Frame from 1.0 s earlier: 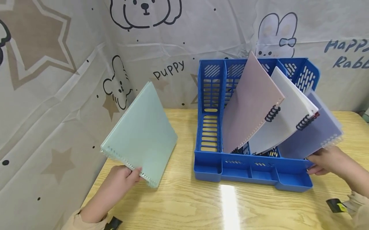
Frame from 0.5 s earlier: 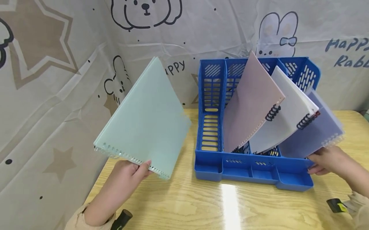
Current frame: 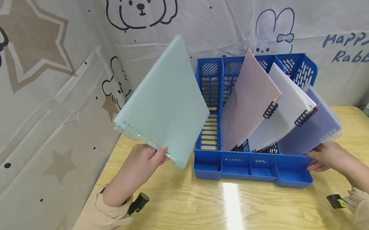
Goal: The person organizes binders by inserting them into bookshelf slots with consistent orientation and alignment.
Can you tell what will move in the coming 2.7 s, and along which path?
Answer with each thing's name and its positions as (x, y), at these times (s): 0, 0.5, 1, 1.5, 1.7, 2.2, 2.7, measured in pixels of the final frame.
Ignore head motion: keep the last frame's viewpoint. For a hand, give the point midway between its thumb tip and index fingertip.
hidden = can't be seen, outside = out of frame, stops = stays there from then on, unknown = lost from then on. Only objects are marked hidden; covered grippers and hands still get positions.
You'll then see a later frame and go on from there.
mint green spiral notebook: (166, 105) (182, 88) (199, 89) (213, 92) (216, 91) (215, 99) (218, 104)
left hand: (160, 156) (178, 135) (190, 124) (198, 123) (199, 125) (202, 132) (210, 137)

